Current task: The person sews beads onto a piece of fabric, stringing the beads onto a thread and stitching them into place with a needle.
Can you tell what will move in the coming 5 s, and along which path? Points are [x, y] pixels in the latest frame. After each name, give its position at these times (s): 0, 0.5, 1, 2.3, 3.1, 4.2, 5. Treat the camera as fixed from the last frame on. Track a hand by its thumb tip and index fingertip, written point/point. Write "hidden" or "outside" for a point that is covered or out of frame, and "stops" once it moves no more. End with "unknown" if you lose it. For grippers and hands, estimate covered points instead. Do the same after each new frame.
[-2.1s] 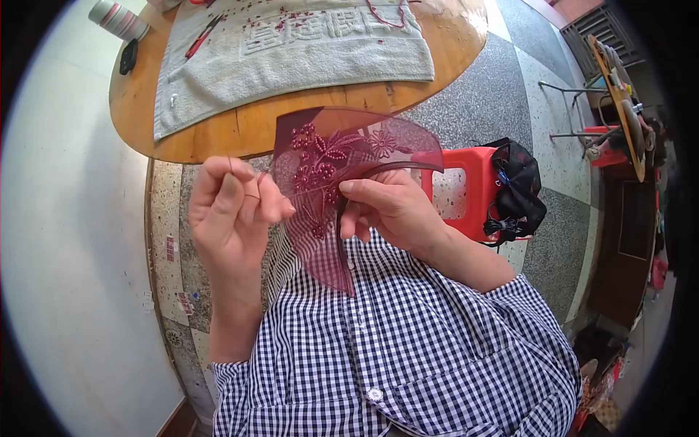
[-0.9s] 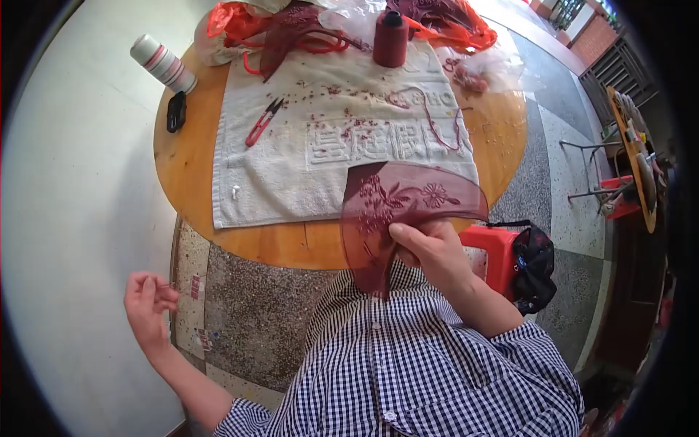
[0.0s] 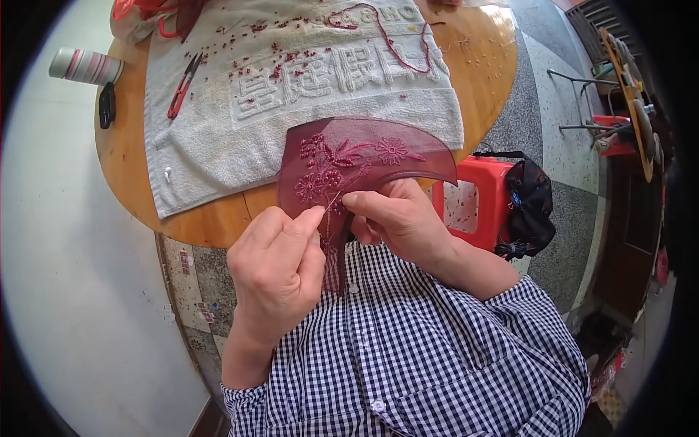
sewing needle with thread: [331, 202] [327, 204] [324, 203] [324, 208] [322, 209] [321, 212] [332, 214]
right hand: [350, 202]/[345, 210] [347, 205]/[344, 215] [344, 205]/[340, 215] [343, 208]/[343, 222] [343, 206]/[335, 218] [342, 214]/[335, 209] [351, 205]/[346, 218]

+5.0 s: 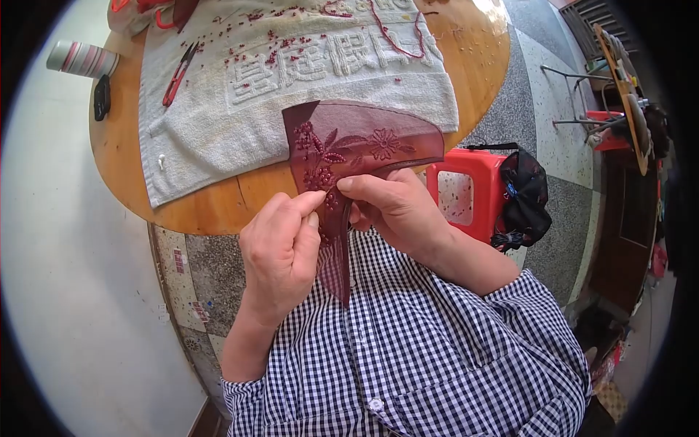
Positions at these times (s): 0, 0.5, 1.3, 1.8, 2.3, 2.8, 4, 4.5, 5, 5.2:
maroon embroidered mesh fabric piece: [343, 161] [341, 167] [345, 167] [347, 164] [346, 162] [350, 159] [377, 170] [385, 154] [427, 162] [391, 173]
sewing needle with thread: [329, 191] [329, 196] [333, 195] [333, 194] [332, 190] [335, 187] hidden [207, 259] hidden [38, 345]
left hand: [310, 220]/[320, 201] [309, 224]/[322, 206] [314, 223]/[328, 202] [319, 214]/[327, 198] [325, 207]/[329, 195] [324, 212]/[329, 200] [350, 204]/[347, 195] [168, 236]/[176, 263] unknown
right hand: [348, 182]/[343, 195] [345, 190]/[342, 201] [347, 189]/[343, 196] [347, 188]/[342, 197] [348, 188]/[344, 197] [351, 182]/[348, 194] [362, 202]/[359, 203] [403, 180]/[388, 186] [430, 176]/[426, 193] [408, 184]/[405, 197]

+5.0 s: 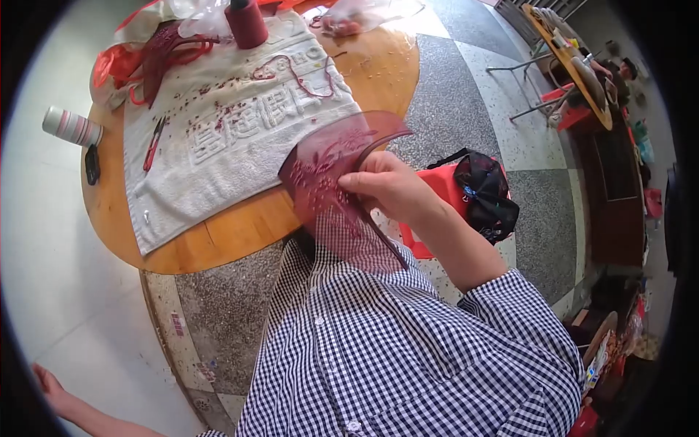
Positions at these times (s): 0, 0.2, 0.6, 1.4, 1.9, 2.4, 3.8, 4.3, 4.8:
maroon embroidered mesh fabric piece: [332, 175] [308, 191] [298, 192] [284, 202] [275, 212] [284, 203] [283, 196] [274, 181] [260, 184]
sewing needle with thread: hidden hidden [60, 369] [112, 322] [239, 254] [245, 250] [173, 244] [95, 312] [112, 321]
right hand: [337, 186]/[338, 200] [322, 197]/[322, 207] [307, 189]/[309, 200] [291, 204]/[284, 209] [283, 226]/[270, 224] [289, 216]/[281, 216] [288, 207]/[277, 209] [276, 186]/[270, 189] [262, 184]/[262, 188]

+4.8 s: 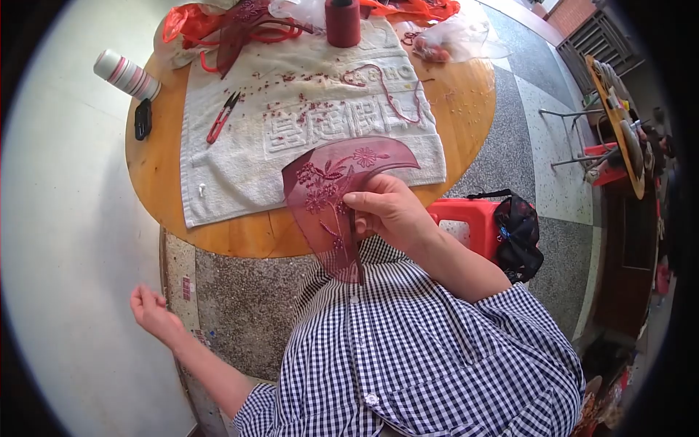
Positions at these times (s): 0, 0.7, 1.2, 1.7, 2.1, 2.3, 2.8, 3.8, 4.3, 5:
maroon embroidered mesh fabric piece: [333, 189] [336, 190] [327, 175] [340, 158] [348, 156] [347, 156] [350, 155] [355, 150] stops
sewing needle with thread: [139, 286] [306, 246] [232, 232] [159, 245] [200, 147] [213, 117] [244, 98] [256, 99] [258, 102] [325, 152]
strand of dark red beads: [386, 90] [386, 90] [386, 90] [386, 90] [386, 90] [386, 90] [386, 90] [368, 72] [377, 72] [386, 95]
left hand: [140, 286]/[141, 284] [300, 255]/[301, 254] [230, 236]/[233, 233] [160, 250]/[162, 248] [193, 154]/[196, 148] [207, 123]/[211, 118] [239, 103]/[242, 100] [252, 103]/[255, 101] [257, 104]/[258, 104] [326, 159]/[327, 162]
right hand: [351, 197]/[349, 200] [354, 205]/[349, 208] [346, 189]/[341, 189] [352, 171]/[350, 170] [369, 163]/[366, 156] [369, 162]/[364, 156] [413, 154]/[404, 141] [372, 90]/[381, 88] [362, 88]/[356, 91] [348, 159]/[340, 161]

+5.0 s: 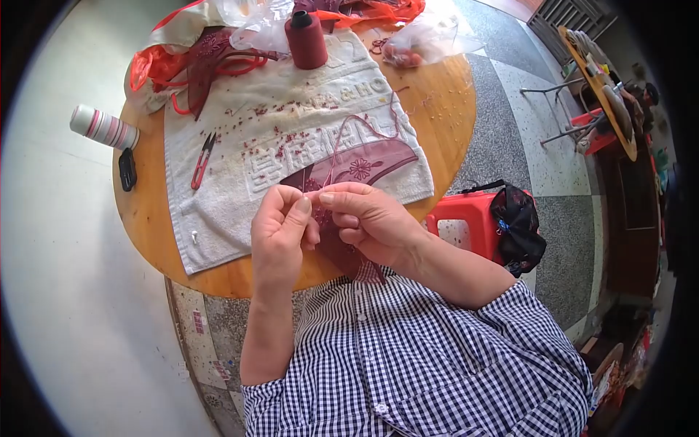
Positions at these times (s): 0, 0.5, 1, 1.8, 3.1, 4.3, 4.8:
sewing needle with thread: [305, 193] [318, 215] [316, 209] [327, 211] [302, 197] [279, 226] [280, 244]
strand of dark red beads: [358, 120] [360, 124] [361, 126] [365, 125] [364, 125] [352, 138] [351, 143]
left hand: [306, 201]/[309, 203] [319, 222]/[319, 226] [314, 216]/[318, 219] [329, 220]/[333, 220] [301, 208]/[299, 215] [283, 241]/[274, 246] [282, 255]/[281, 253]
right hand: [328, 198]/[321, 199] [326, 197]/[316, 197] [326, 208]/[306, 201] [329, 197]/[315, 192] [318, 199]/[297, 187] [310, 225]/[295, 226] [313, 217]/[298, 216]

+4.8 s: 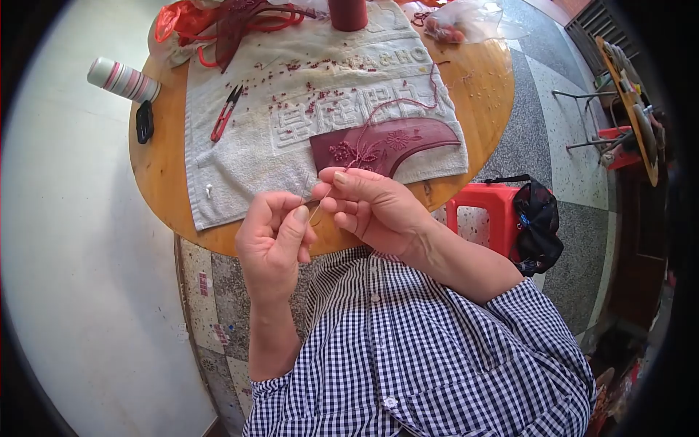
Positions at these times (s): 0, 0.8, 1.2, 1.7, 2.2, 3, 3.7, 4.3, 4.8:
sewing needle with thread: [305, 200] [332, 204] [334, 203] [333, 204] [330, 204] [333, 205] [335, 203] stops
left hand: [305, 213]/[304, 210] [322, 218]/[325, 210] [320, 220]/[326, 211] [318, 222]/[324, 212] [317, 220]/[320, 215] [320, 220]/[322, 219] [322, 217]/[323, 216] [325, 221]/[326, 218] [328, 216]/[329, 214]
right hand: [344, 175]/[326, 173] [357, 178]/[340, 173] stops

